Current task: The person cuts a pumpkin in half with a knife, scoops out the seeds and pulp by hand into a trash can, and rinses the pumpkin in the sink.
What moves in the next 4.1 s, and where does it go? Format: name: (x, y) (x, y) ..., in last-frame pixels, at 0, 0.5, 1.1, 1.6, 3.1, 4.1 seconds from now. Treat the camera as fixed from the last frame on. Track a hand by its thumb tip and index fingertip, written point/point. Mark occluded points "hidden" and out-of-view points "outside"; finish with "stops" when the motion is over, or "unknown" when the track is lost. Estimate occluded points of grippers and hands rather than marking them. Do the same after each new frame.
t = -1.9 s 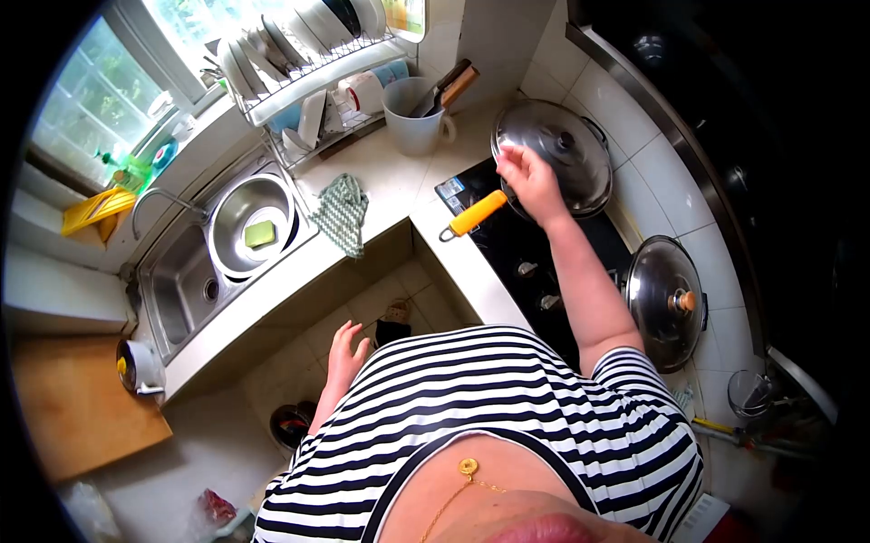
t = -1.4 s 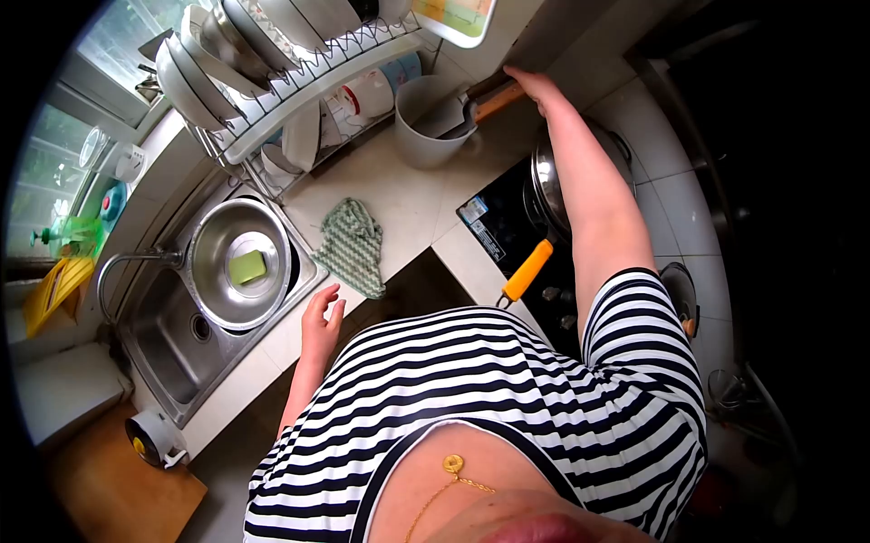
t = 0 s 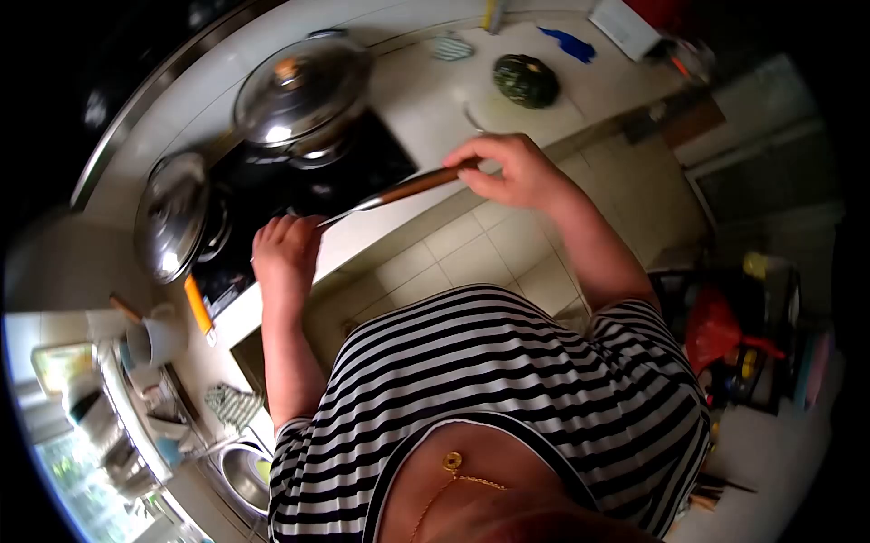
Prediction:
cleaver with dark wooden handle: (367, 205) (594, 193) (586, 72) (537, 45) (549, 63) (553, 67)
left hand: (318, 227)/(317, 222) (582, 167)/(592, 154) (519, 73)/(486, 62) (543, 85)/(501, 83) unknown
right hand: (464, 170)/(454, 155) (607, 218)/(610, 210) (586, 95)/(584, 95) (549, 60)/(550, 63) (580, 64)/(583, 71) (577, 66)/(580, 71)

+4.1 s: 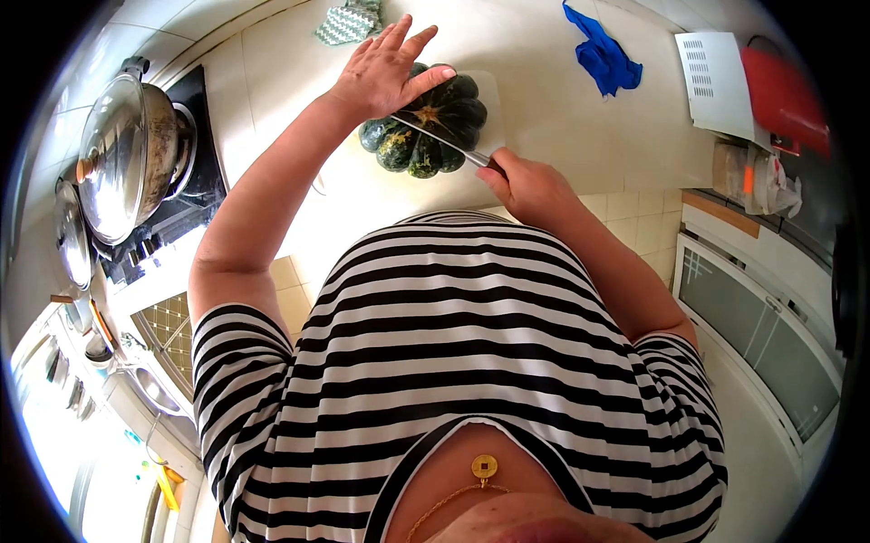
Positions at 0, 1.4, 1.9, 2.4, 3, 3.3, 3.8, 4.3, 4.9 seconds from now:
cleaver with dark wooden handle: (446, 143) (433, 128) (430, 129) (425, 121) (423, 119) (435, 127) (445, 134) (403, 118) (437, 129)
left hand: (450, 81)/(431, 26) (449, 65)/(434, 14) (437, 69)/(431, 14) (431, 60)/(424, 11) (429, 56)/(421, 14) (442, 61)/(432, 16) (464, 73)/(456, 17) (402, 52)/(391, 11) (460, 71)/(456, 11)
right hand: (484, 172)/(500, 171) (464, 163)/(475, 165) (461, 162)/(474, 160) (453, 153)/(475, 160) (451, 150)/(471, 157) (459, 158)/(473, 161) (465, 167)/(473, 165) (428, 146)/(450, 154) (458, 166)/(469, 166)

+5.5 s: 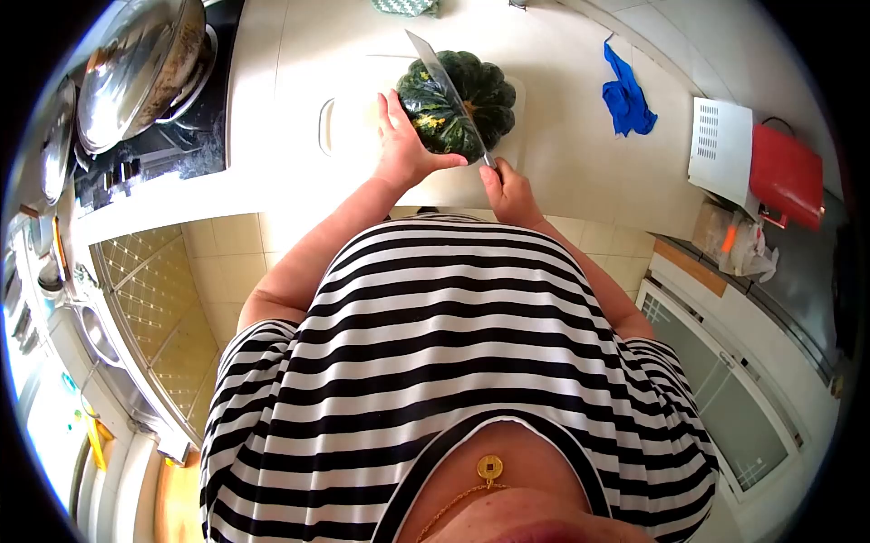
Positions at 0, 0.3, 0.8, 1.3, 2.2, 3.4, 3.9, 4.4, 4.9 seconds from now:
cleaver with dark wooden handle: (454, 99) (452, 97) (459, 102) (464, 106) (464, 100) (457, 93) (456, 93) (457, 93) (484, 117)
left hand: (461, 164)/(386, 92) (458, 161)/(401, 88) (458, 164)/(407, 88) (443, 59)/outside (496, 52)/(489, 17) (455, 156)/(418, 73) (465, 153)/(418, 71) (459, 161)/(425, 77) (467, 144)/(424, 61)
right hand: (482, 170)/(486, 172) (481, 168)/(486, 172) (490, 152)/(496, 173) (488, 159)/(496, 177) (477, 130)/(488, 154) (474, 142)/(477, 156) (470, 141)/(471, 161) (472, 136)/(473, 160) (513, 170)/(512, 189)

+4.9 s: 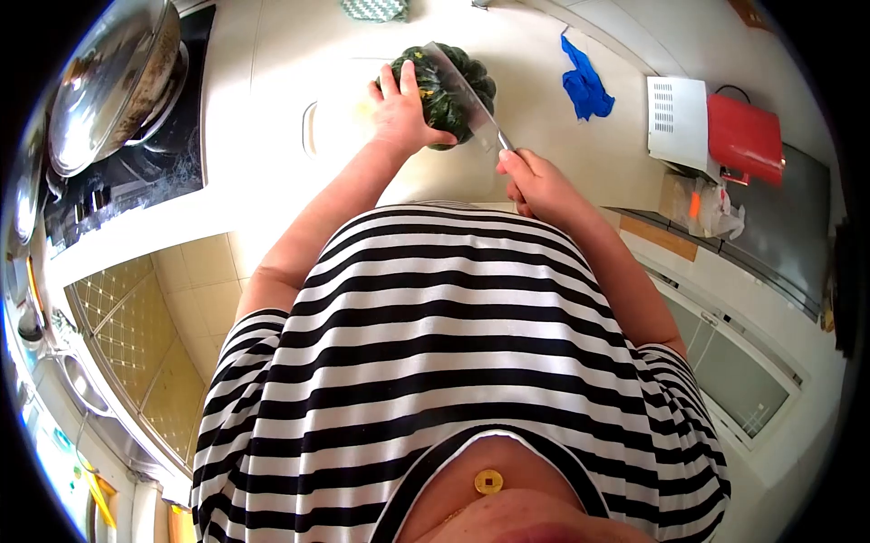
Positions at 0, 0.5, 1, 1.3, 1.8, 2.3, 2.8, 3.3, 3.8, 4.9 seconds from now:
cleaver with dark wooden handle: (473, 109) (480, 132) (470, 138) (458, 141) (452, 151) (472, 132) (456, 146) (482, 134) (487, 100) (473, 98)
green pumpkin with yellow flesh: (438, 95) (441, 98) (441, 98) (441, 98) (446, 95) (450, 92) (445, 96) (452, 101) (452, 86) (444, 75)
left hand: (451, 138)/(406, 61) (515, 55)/outside (511, 108)/(526, 67) (508, 109)/(526, 73) (446, 86)/(408, 18) (456, 124)/(401, 52) (435, 142)/(427, 63) (455, 139)/(415, 66) (463, 127)/(484, 62) (451, 97)/(463, 33)
right hand: (506, 155)/(503, 174) (496, 170)/(498, 194) (481, 167)/(483, 188) (467, 169)/(471, 186) (451, 163)/(457, 169) (476, 149)/(485, 157) (456, 161)/(463, 168) (489, 153)/(497, 157) (494, 118)/(521, 135) (480, 117)/(497, 128)

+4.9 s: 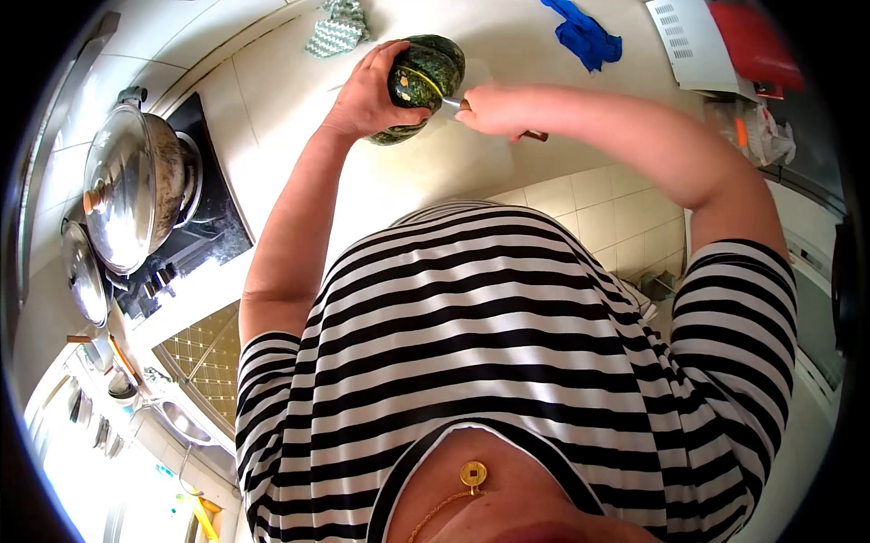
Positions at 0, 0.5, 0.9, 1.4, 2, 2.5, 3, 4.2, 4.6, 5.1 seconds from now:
cleaver with dark wooden handle: (447, 100) (442, 113) (422, 121) (480, 144) (460, 151) stops
green pumpkin with yellow flesh: (415, 87) (422, 87) (420, 83) (444, 87) (463, 95) (407, 155) (373, 186) (338, 131) (339, 131) (354, 133)
pumpkin half with yellow flesh: hidden hidden hidden hidden hidden (450, 101) (459, 97) (469, 62) (465, 48) (448, 19)
left hand: (422, 110)/(405, 44) (423, 108)/(419, 42) (419, 100)/(420, 41) (440, 103)/(455, 49) (459, 120)/(482, 71) (429, 192)/(411, 147) (397, 230)/(336, 219) (316, 164)/(325, 151) (327, 166)/(323, 153) (333, 167)/(327, 154)
right hand: (460, 117)/(484, 120) (461, 126)/(476, 133) (443, 138)/(455, 136) (533, 176)/(534, 169) (508, 130)/(509, 95) (489, 109)/(482, 68) (502, 95)/(502, 69) (517, 60)/(498, 71) (509, 46)/(496, 54) (480, 11)/(477, 24)

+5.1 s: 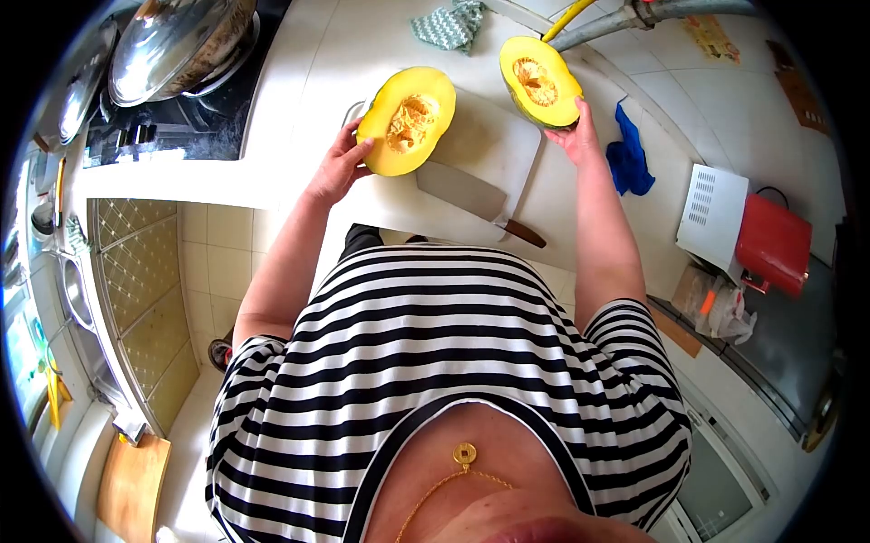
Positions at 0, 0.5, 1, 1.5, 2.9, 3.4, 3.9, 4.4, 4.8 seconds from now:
pumpkin half with yellow flesh: (541, 83) (527, 94) stops
left hand: (370, 138)/(369, 122) (370, 134)/(369, 121) (375, 116)/(369, 103) (380, 114)/(372, 99) (377, 85)/(370, 79) (384, 82)/(374, 75) (382, 80)/(373, 76) stops
right hand: (575, 96)/(560, 102) (571, 108)/(587, 104) (444, 129)/(471, 95) (435, 133)/(463, 95) (417, 107)/(427, 85) (411, 102)/(432, 84) (410, 124)/(401, 119) (400, 115)/(416, 116) (376, 140)/(393, 120)

